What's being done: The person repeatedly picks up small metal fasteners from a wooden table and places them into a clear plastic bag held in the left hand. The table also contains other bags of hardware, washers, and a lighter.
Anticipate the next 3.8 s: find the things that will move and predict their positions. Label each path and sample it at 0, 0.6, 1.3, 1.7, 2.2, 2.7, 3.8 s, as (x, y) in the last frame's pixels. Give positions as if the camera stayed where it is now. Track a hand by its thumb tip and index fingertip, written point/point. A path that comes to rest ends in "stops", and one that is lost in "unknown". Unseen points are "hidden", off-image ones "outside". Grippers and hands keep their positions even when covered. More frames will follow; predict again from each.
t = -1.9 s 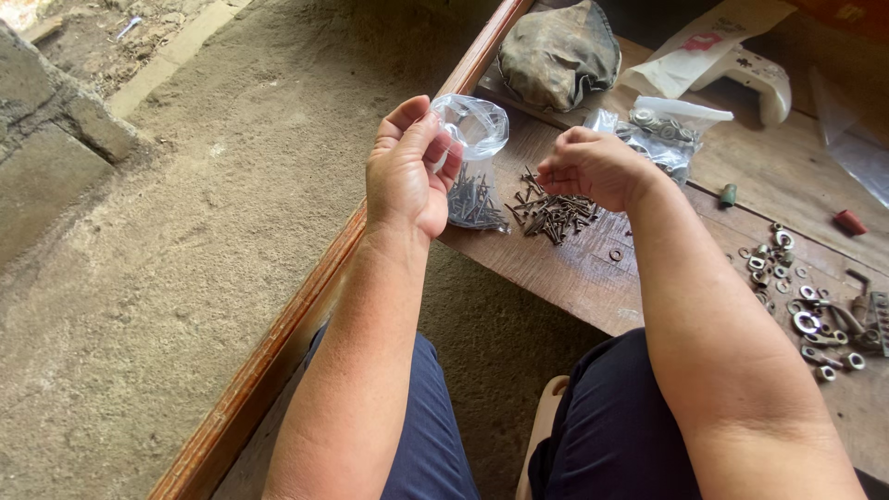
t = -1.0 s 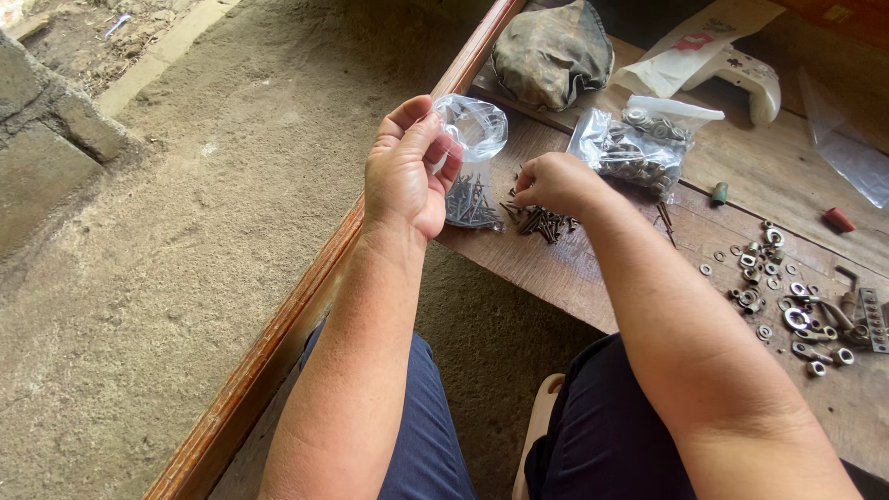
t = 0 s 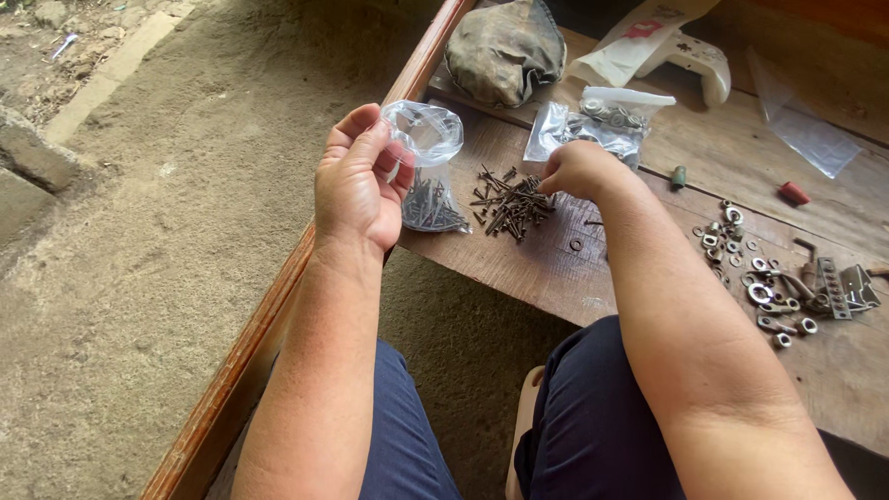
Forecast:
small bunch of dark nails: hidden hidden hidden hidden (509, 124) (424, 104) hidden
left hand: (382, 123)/(371, 112) (381, 125)/(370, 114) (383, 126)/(374, 115) (382, 126)/(371, 114) (386, 126)/(377, 112) (373, 127)/(362, 115) (355, 122)/(341, 110)
right hand: (543, 192)/(548, 183) (539, 198)/(534, 193) (494, 182)/(500, 173) (501, 188)/(510, 181) (493, 91)/(490, 99) (421, 47)/(404, 65) (489, 96)/(481, 101)

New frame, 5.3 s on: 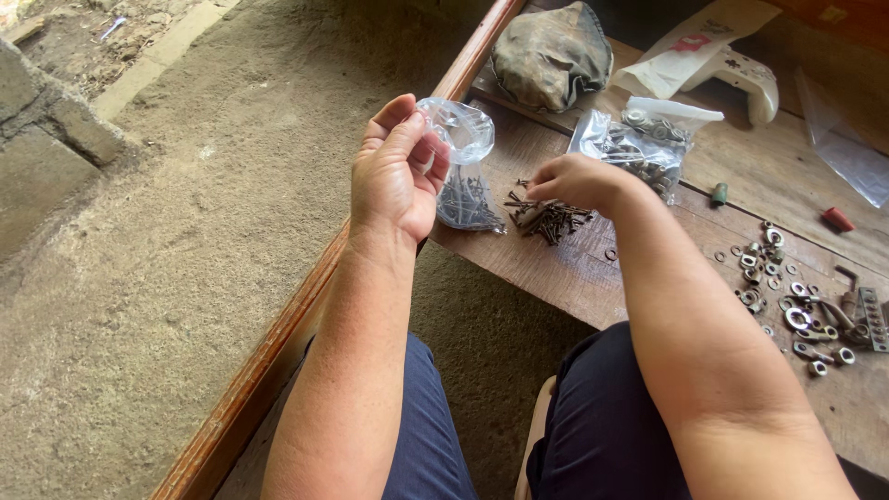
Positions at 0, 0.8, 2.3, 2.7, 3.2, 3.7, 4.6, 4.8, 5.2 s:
open clear plastic bag of nails: (463, 167) (465, 167) (468, 169) (471, 169) (467, 179) (472, 171) (483, 169) (483, 168) (473, 167)
left hand: (418, 116)/(406, 102) (423, 118)/(413, 105) (426, 123)/(417, 109) (430, 121)/(421, 107) (430, 124)/(420, 109) (434, 122)/(425, 108) (453, 114)/(441, 103) (450, 118)/(441, 105) (429, 118)/(417, 104)
right hand: (529, 195)/(531, 196) (549, 212)/(543, 198) (549, 159)/(548, 154) (540, 138)/(543, 132) (464, 139)/(466, 126) (474, 86)/(470, 72) (588, 208)/(590, 198) (575, 214)/(569, 200) (546, 213)/(536, 206)

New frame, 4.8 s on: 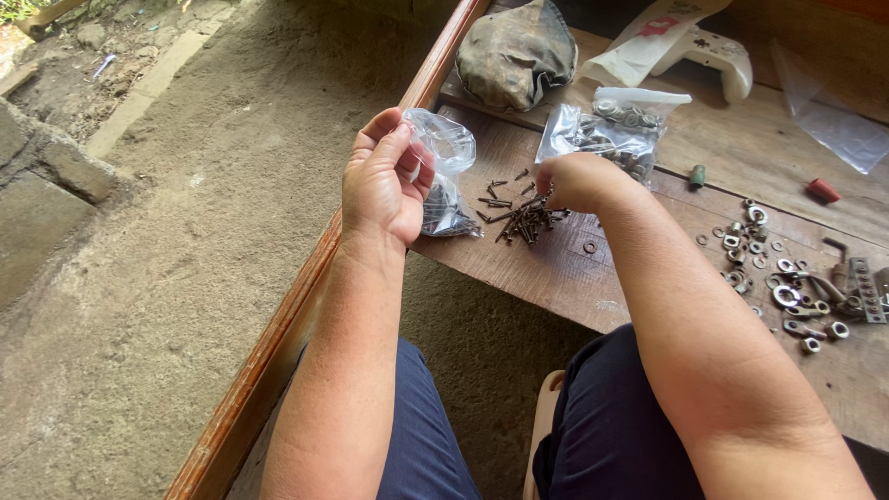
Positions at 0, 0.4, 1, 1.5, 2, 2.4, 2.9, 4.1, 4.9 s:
few long dark nails: hidden hidden hidden hidden (542, 160) (540, 147) (435, 125) hidden hidden
left hand: (404, 129)/(393, 118) (382, 132)/(369, 119) (382, 135)/(370, 120) (384, 139)/(373, 125) (394, 140)/(386, 127) (392, 137)/(381, 124) (389, 136)/(380, 122) (377, 133)/(364, 119) (386, 135)/(371, 121)
right hand: (551, 209)/(544, 196) (520, 212)/(510, 205) (518, 238)/(509, 220) (513, 211)/(511, 201) (551, 142)/(530, 139) (534, 148)/(522, 129) (434, 144)/(415, 109) (570, 186)/(571, 178) (554, 192)/(554, 186)

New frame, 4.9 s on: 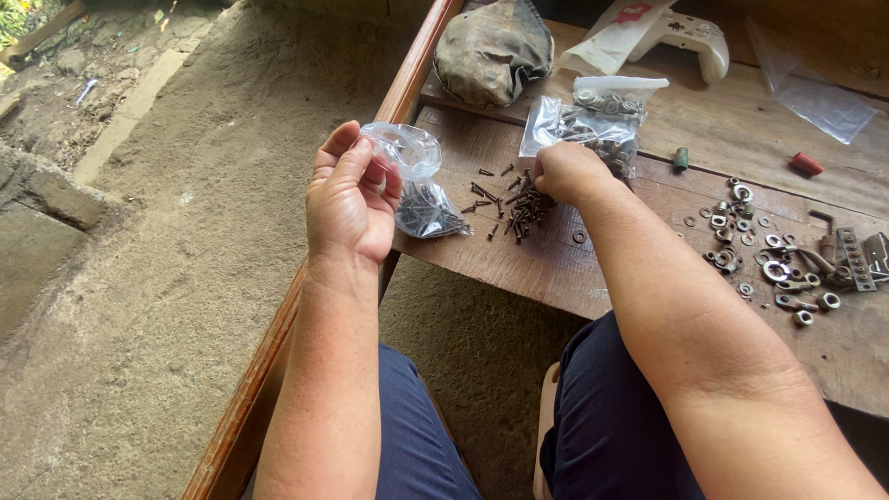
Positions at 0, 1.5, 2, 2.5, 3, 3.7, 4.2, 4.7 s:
right hand: (540, 185)/(540, 179) (515, 172)/(512, 164) (510, 108)/(508, 115) (462, 145)/(472, 156) (385, 155)/(368, 145) (491, 198)/(496, 187) (485, 156)/(487, 150) (471, 203)/(473, 199)

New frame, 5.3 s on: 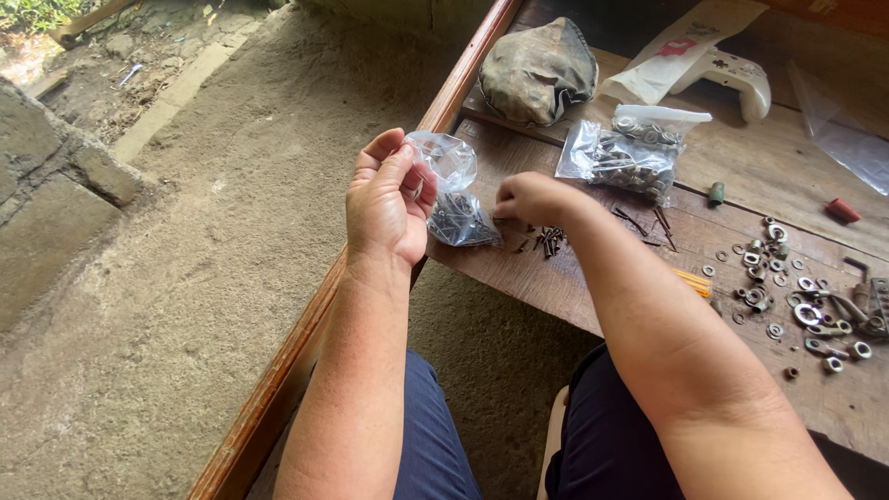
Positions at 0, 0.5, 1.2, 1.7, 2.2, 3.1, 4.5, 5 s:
open clear plastic bag of nails: (450, 192) (454, 191) (453, 207) (448, 210) (456, 209) (527, 174) (507, 153) (515, 147)
left hand: (405, 146)/(395, 134) (408, 145)/(398, 134) (398, 147)/(390, 136) (407, 151)/(393, 139) (424, 150)/(417, 143) (503, 97)/(492, 87) (473, 86)/(461, 82) (487, 83)/(477, 78)
right hand: (496, 213)/(499, 209) (504, 226)/(505, 214) (431, 160)/(421, 148) (470, 180)/(430, 164) (448, 155)/(436, 144) (649, 223)/(643, 209) (606, 197)/(601, 191) (588, 224)/(592, 212)

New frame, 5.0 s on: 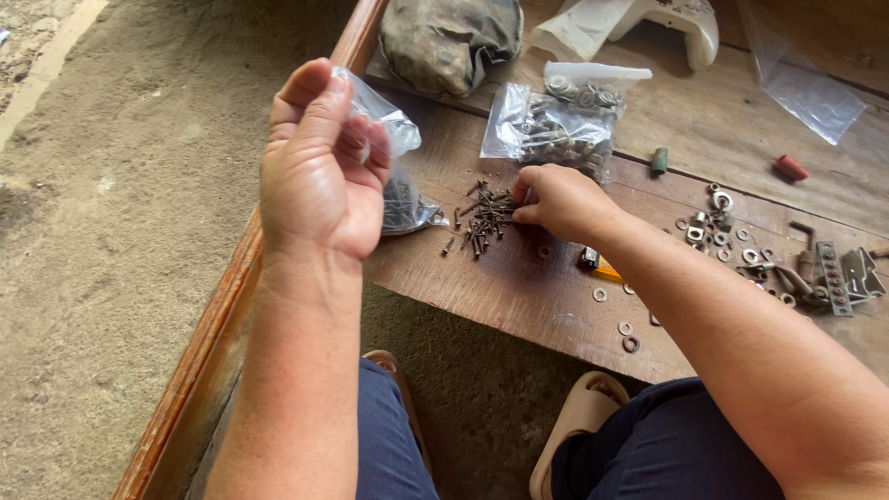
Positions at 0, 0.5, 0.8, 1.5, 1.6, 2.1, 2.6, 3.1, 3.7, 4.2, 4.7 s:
open clear plastic bag of nails: (393, 164) (392, 164) (397, 162) (399, 162) (402, 162) (397, 161) (384, 163) (370, 171) (370, 185) (368, 173) (385, 168)
small bunch of rusty nails: hidden hidden hidden hidden hidden (564, 185) (511, 152) (437, 105) hidden hidden hidden
left hand: (335, 80)/(320, 72) (333, 83)/(313, 73) (338, 82)/(321, 72) (345, 84)/(327, 72) (346, 84)/(329, 72) (344, 84)/(327, 72) (321, 76)/(299, 63) (304, 73)/(287, 66) (305, 81)/(290, 72) (306, 79)/(286, 69) (337, 73)/(319, 66)
right hand: (519, 218)/(524, 203) (543, 185)/(537, 179) (518, 210)/(530, 201) (527, 216)/(532, 206) (531, 209)/(530, 203) (547, 175)/(537, 167) (535, 204)/(537, 200) (423, 87)/(415, 85) (378, 117)/(358, 114) (442, 128)/(442, 122) (493, 290)/(498, 277)

